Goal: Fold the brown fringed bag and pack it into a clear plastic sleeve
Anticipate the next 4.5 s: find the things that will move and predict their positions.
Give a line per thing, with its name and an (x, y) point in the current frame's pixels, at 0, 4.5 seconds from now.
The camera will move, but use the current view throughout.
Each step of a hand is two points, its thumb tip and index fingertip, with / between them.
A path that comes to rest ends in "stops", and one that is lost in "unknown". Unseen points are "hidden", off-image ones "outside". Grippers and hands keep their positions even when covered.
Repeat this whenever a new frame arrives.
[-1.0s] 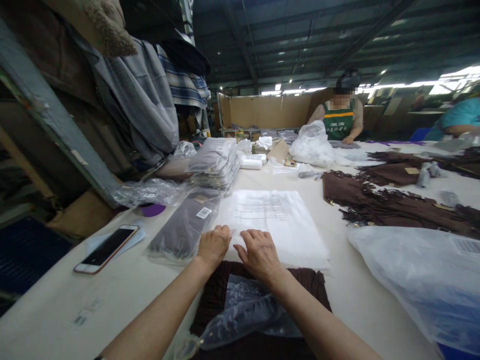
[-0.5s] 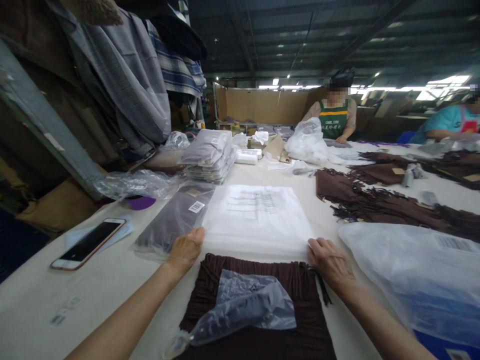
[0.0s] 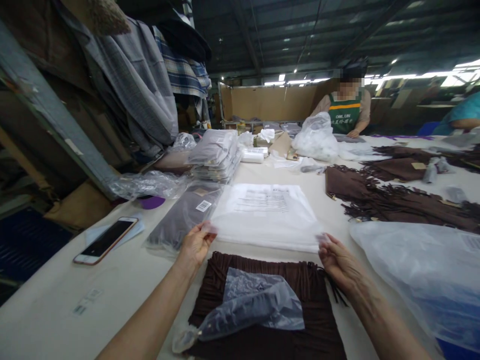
brown fringed bag: (264, 305) (285, 330)
clear plastic sleeve: (265, 218) (287, 312)
left hand: (211, 224)/(206, 223) (219, 304)/(213, 304)
right hand: (315, 237)/(321, 237) outside

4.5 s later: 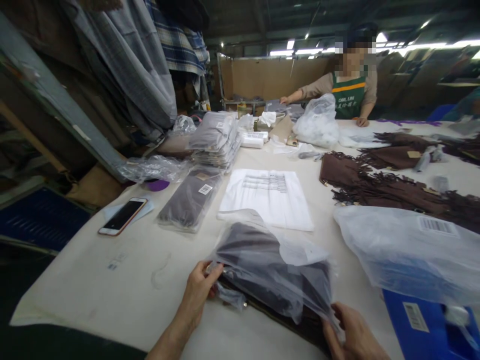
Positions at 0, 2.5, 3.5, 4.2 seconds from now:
brown fringed bag: (271, 280) (272, 271) (272, 270) (271, 266)
clear plastic sleeve: (274, 268) (266, 262) (270, 260) (271, 256)
left hand: (223, 263)/(218, 264) (291, 339)/(308, 337) (346, 342)/(345, 336) (341, 337)/(344, 327)
right hand: (326, 319)/(326, 302) (344, 340)/(342, 325) (351, 322)/(343, 325) (346, 328)/(339, 333)

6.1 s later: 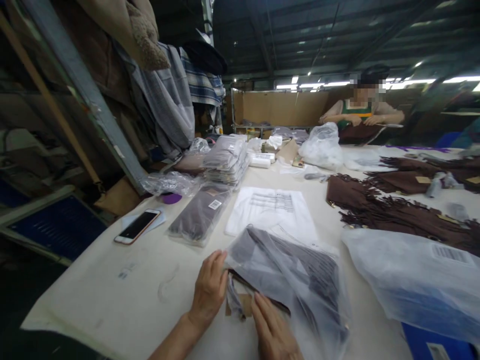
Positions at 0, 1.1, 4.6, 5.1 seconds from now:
brown fringed bag: (285, 285) (280, 261) (279, 245) (277, 243)
clear plastic sleeve: (289, 285) (279, 267) (278, 267) (274, 268)
left hand: (223, 274)/(228, 258) (214, 290)/(223, 288) (217, 289)/(215, 303) unknown
right hand: (267, 322)/(251, 297) (268, 269)/(253, 253) (265, 263)/(258, 251) (289, 277)/(277, 258)

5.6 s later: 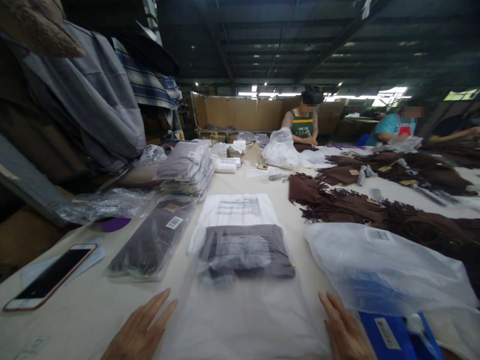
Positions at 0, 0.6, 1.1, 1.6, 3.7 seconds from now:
brown fringed bag: (246, 254) (242, 280) (240, 295) (243, 293) (237, 294)
clear plastic sleeve: (247, 285) (242, 292) (239, 299) (237, 296) (232, 298)
left hand: (158, 320)/(182, 304) (175, 300)/(177, 320) (174, 303)/(175, 307) (234, 295)/(240, 271) (236, 299)/(237, 272)
right hand: (325, 318)/(315, 293) (304, 313)/(299, 316) (303, 308)/(294, 303) (297, 299)/(302, 316) (292, 319)/(294, 333)

